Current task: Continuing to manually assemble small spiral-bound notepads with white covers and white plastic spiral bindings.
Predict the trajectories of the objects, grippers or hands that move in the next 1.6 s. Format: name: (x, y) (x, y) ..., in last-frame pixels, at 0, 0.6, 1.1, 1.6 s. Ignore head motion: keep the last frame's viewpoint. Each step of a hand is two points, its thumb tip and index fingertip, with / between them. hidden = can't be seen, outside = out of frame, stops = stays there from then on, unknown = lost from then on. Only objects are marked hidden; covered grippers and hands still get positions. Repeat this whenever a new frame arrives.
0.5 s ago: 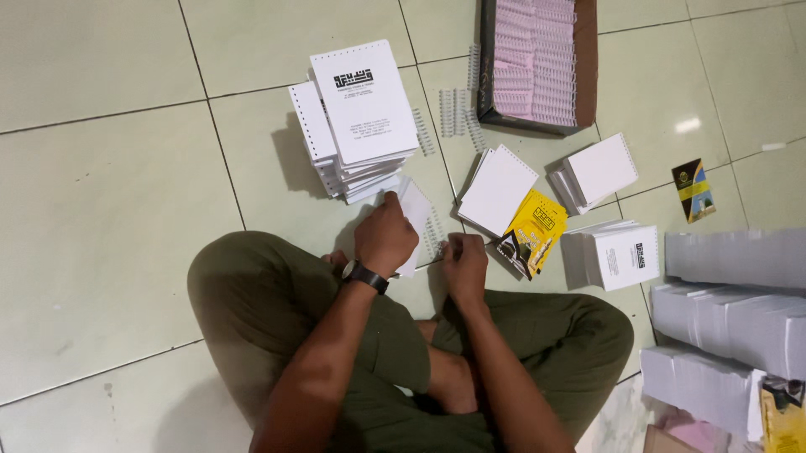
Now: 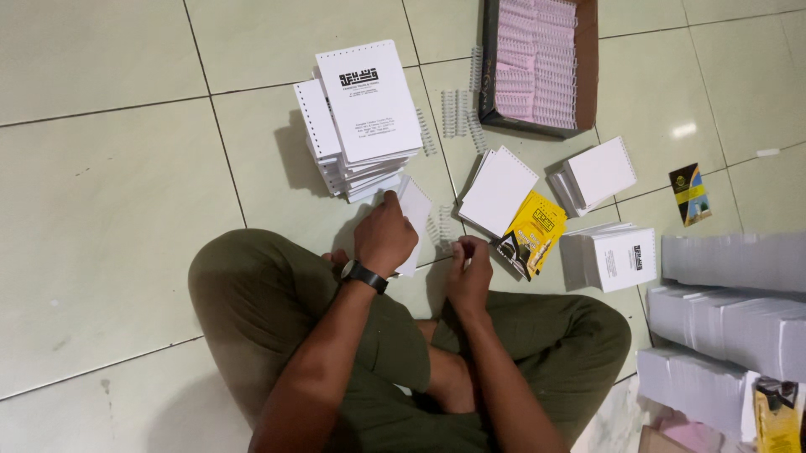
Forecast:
white hole-punched notepad: (403, 225) (458, 255) (478, 284) (474, 281)
white spiral binding coil: (446, 228) (521, 267) (524, 248) (508, 241)
left hand: (404, 222)/(395, 205) (464, 242)/(445, 210) (495, 273)/(478, 235) (475, 272)/(467, 232)
right hand: (459, 244)/(464, 238) (508, 286)/(519, 260) (515, 249)/(517, 231) (508, 245)/(508, 237)

